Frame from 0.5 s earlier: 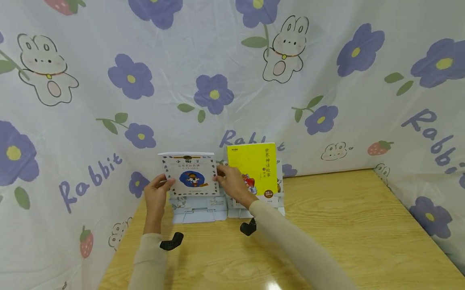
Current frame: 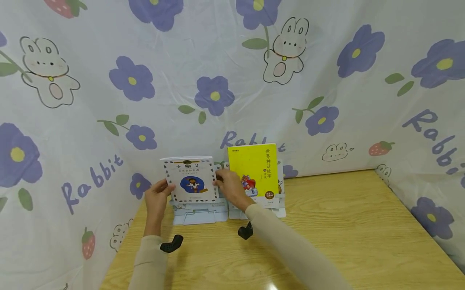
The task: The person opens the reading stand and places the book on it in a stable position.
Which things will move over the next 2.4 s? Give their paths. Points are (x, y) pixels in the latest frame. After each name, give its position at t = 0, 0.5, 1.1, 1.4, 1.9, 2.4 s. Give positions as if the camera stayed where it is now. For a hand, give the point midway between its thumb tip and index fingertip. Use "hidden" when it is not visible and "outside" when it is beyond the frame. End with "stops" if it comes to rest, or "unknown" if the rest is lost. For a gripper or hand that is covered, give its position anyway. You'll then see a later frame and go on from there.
right hand: (207, 179) (207, 181) (209, 185) (210, 184) (212, 184) (219, 179)

